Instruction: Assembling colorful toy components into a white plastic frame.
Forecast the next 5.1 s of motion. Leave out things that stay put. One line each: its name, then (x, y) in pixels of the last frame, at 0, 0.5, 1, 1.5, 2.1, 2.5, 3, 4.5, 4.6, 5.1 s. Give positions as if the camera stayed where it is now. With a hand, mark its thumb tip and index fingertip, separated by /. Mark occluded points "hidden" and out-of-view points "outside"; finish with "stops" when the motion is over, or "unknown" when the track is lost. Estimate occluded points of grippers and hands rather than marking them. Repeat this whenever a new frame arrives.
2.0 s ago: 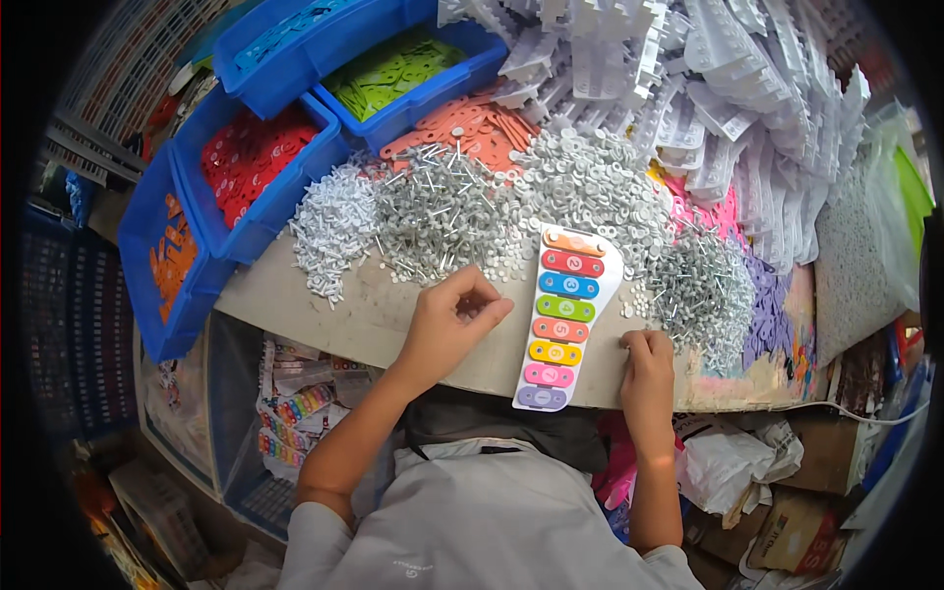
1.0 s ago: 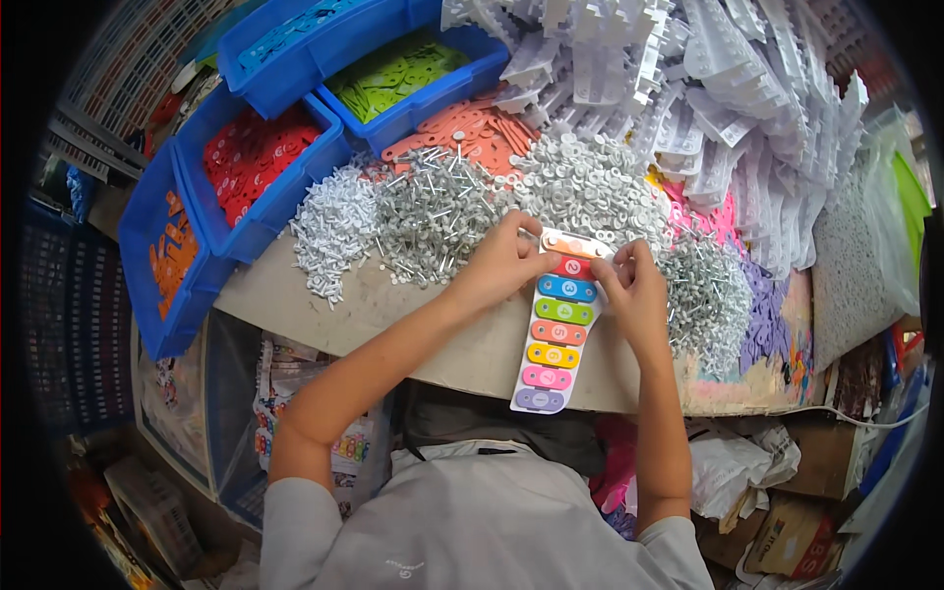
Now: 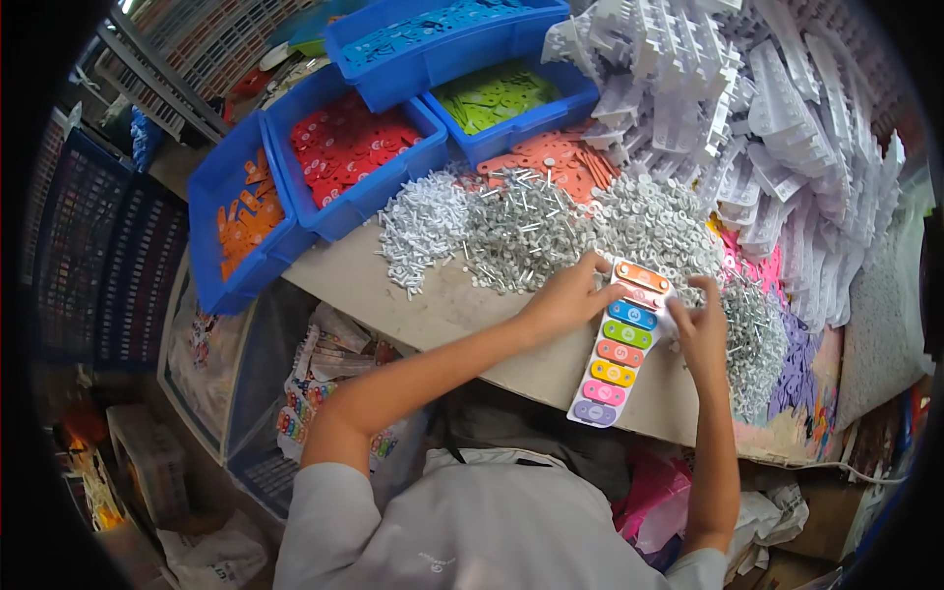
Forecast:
left hand: (612, 291)/(599, 276) (450, 260)/(439, 266) (465, 276)/(465, 274) (593, 323)/(589, 311) (617, 305)/(609, 294) (625, 311)/(603, 289) (626, 308)/(613, 280) (426, 272)/(423, 263) (427, 270)/(424, 261) (574, 320)/(578, 316)
right hand: (676, 302)/(691, 299) (744, 399)/(749, 395) (749, 401)/(753, 398) (663, 327)/(669, 324) (652, 323)/(670, 332) (651, 315)/(669, 309) (650, 317)/(669, 299) (671, 362)/(670, 362) (662, 348)/(658, 349) (647, 340)/(652, 351)

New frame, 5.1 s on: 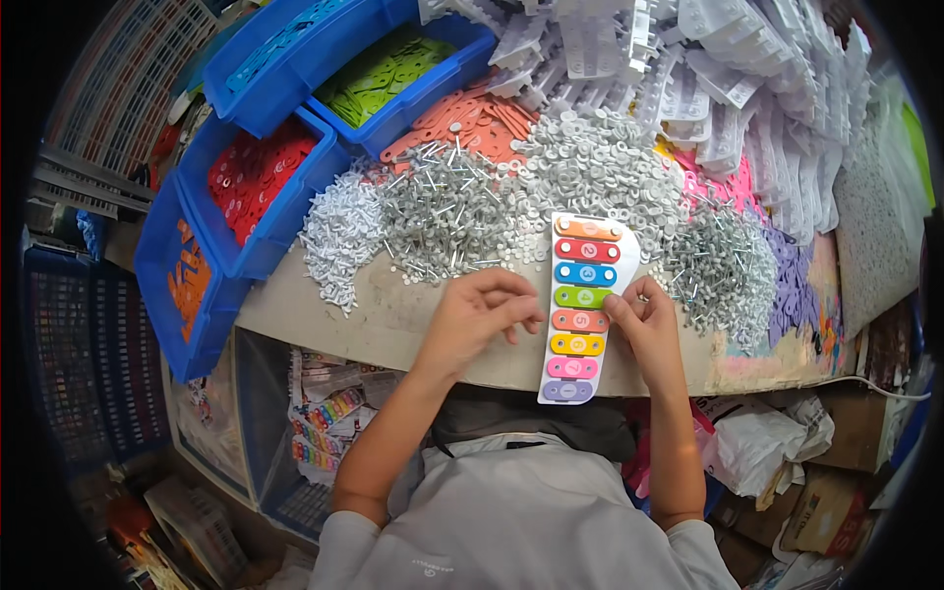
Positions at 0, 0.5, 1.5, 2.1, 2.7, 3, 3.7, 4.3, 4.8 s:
left hand: (522, 295)/(526, 289) (564, 283)/(553, 272) (440, 299)/(436, 296) (491, 272)/(493, 261) (154, 127)/(150, 121) (367, 271)/(364, 260) (380, 260)/(373, 252) (481, 312)/(478, 294) (553, 317)/(557, 320)
right hand: (612, 295)/(621, 305) (607, 292)/(609, 302) (727, 322)/(733, 318) (733, 328)/(740, 320) (739, 329)/(739, 320) (744, 337)/(744, 328) (708, 341)/(714, 334) (620, 326)/(616, 323) (602, 320)/(610, 329)

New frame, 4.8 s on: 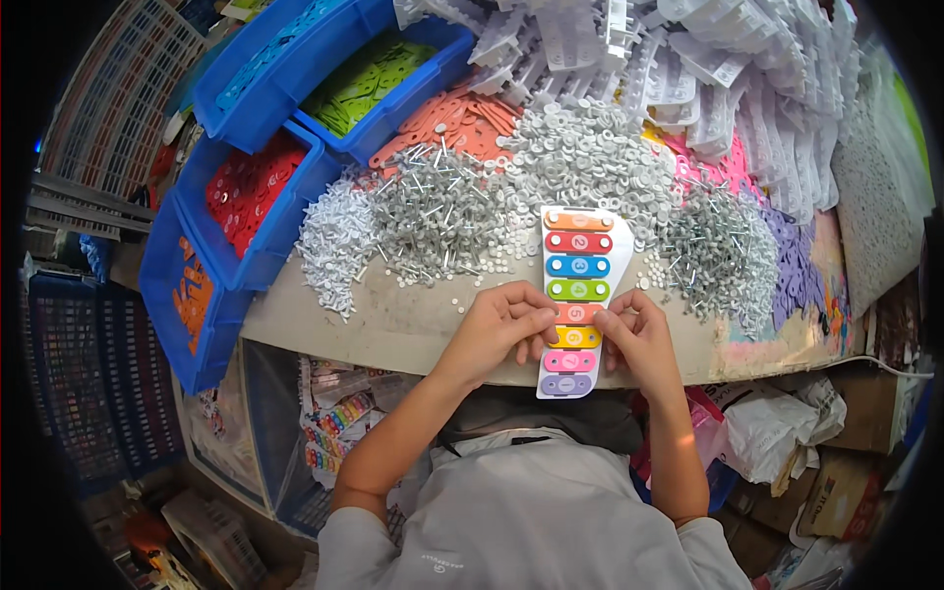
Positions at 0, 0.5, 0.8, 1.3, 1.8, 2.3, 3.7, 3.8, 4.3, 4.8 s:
left hand: (548, 311)/(553, 314) (566, 307)/(543, 287) (587, 307)/(557, 279) (586, 311)/(576, 267) (370, 277)/(364, 272) (377, 279)/(372, 276) (521, 330)/(527, 330) (520, 330)/(526, 331) (528, 333)/(536, 332) (551, 340)/(558, 333)
right hand: (599, 311)/(609, 320) (598, 308)/(601, 332) (598, 308)/(601, 331) (602, 307)/(596, 324) (745, 319)/(751, 313) (736, 318)/(741, 310) (742, 316)/(742, 319) (737, 317)/(738, 318) (729, 324)/(730, 331) (609, 339)/(610, 341)

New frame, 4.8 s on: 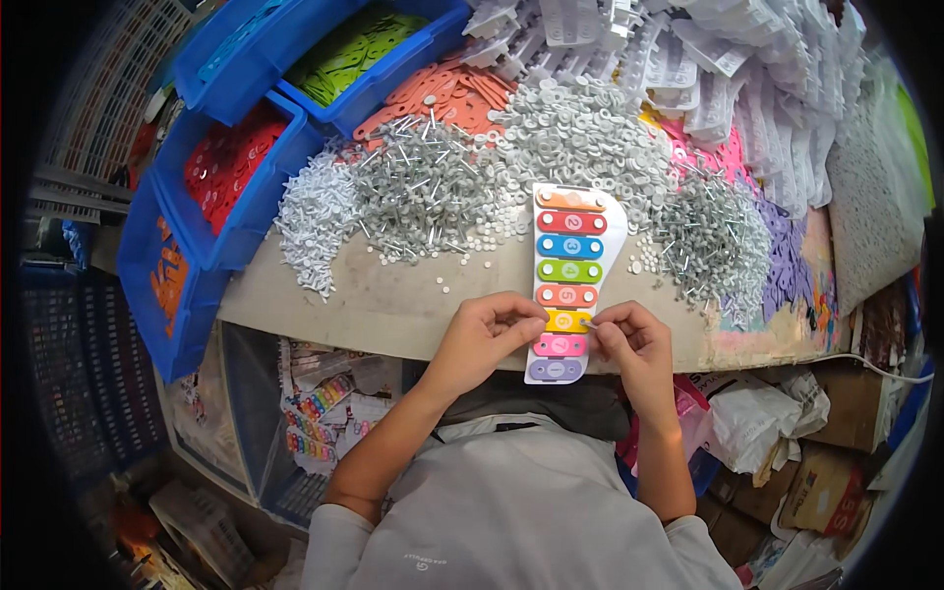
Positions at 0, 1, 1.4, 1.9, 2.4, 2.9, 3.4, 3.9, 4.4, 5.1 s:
left hand: (539, 323)/(545, 316) (566, 319)/(549, 296) (357, 261)/(356, 258) (333, 289)/(327, 286) (401, 307)/(402, 303) (536, 349)/(540, 347) (544, 344)/(530, 312) (555, 346)/(545, 304) (552, 341)/(548, 299) (482, 324)/(488, 325)
right hand: (599, 323)/(600, 326) (584, 315)/(589, 314) (735, 307)/(738, 305) (724, 310)/(726, 311) (597, 352)/(599, 359) (587, 346)/(589, 355) (585, 341)/(592, 343) (572, 345)/(566, 349) (567, 339)/(566, 347) (674, 291)/(682, 291)

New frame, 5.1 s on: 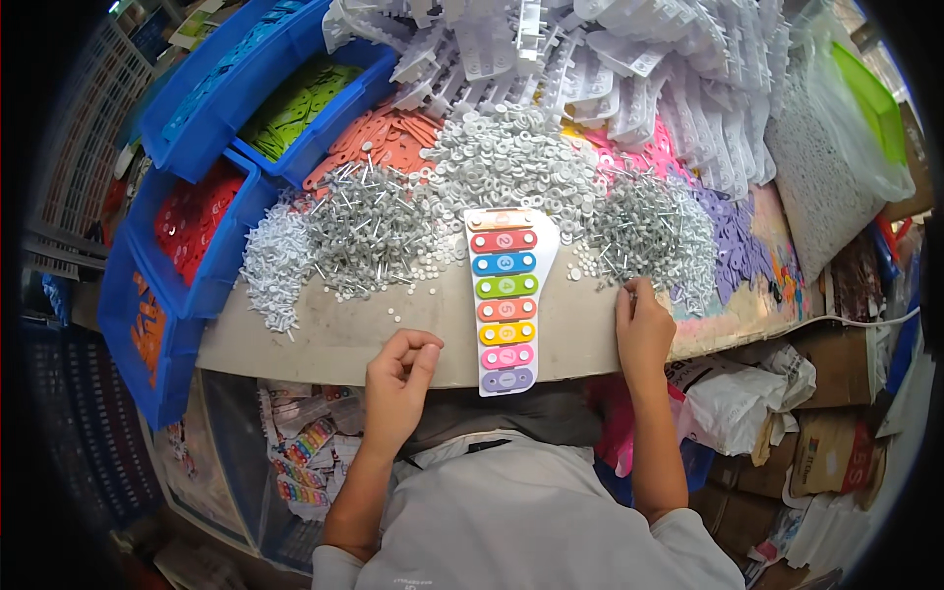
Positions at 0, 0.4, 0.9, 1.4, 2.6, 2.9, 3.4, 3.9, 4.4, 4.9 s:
toy xylophone with colorful keys: (506, 299) (506, 299) (506, 299) (506, 299) (506, 299) (506, 299) (507, 299) (502, 297) (515, 292) (492, 319)
left hand: (434, 347)/(440, 347) (510, 372)/(513, 359) (128, 203)/(136, 197) (307, 317)/(306, 308) (284, 323)/(282, 325) (337, 336)/(335, 332) (479, 378)/(486, 373) (499, 386)/(478, 354) (520, 368)/(502, 344) (494, 421)/(471, 371)
right hand: (621, 291)/(629, 290) (522, 364)/(526, 360) (572, 324)/(571, 326) (725, 303)/(733, 298) (721, 300)/(727, 292) (714, 306)/(714, 303) (537, 367)/(549, 366) (532, 379)/(544, 377) (541, 359)/(540, 354) (518, 402)/(517, 379)

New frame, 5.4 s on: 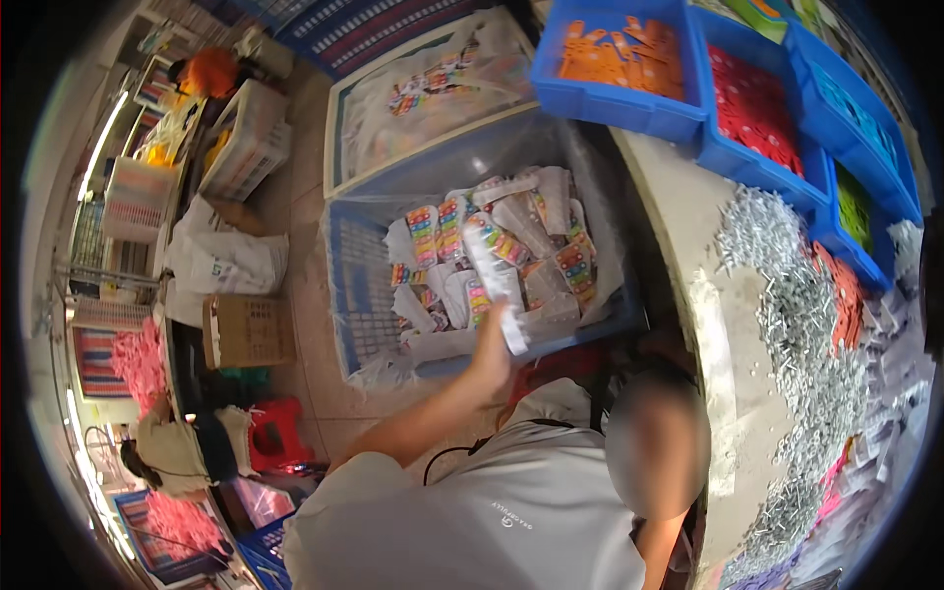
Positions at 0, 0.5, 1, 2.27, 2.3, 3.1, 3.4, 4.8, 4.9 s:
toy xylophone with colorful keys: (494, 280) (393, 277) hidden hidden hidden hidden hidden hidden hidden
empty white plastic xylophone frame: hidden hidden hidden (816, 472) (785, 483) (739, 428) (750, 438) stops
left hand: (502, 303)/(510, 301) (402, 285)/(399, 291) (662, 333)/(668, 325) (754, 397)/(777, 353) (754, 405)/(778, 361) (739, 420)/(758, 388) (745, 438)/(770, 405) (787, 410)/(793, 404) (786, 411)/(792, 406)
right hand: (637, 417)/(643, 401) (655, 413)/(657, 401) (709, 423)/(714, 420) (816, 535)/(832, 512) (801, 532)/(814, 507) (767, 507)/(770, 506) (774, 494)/(779, 491) (792, 422)/(799, 420) (792, 423)/(800, 420)

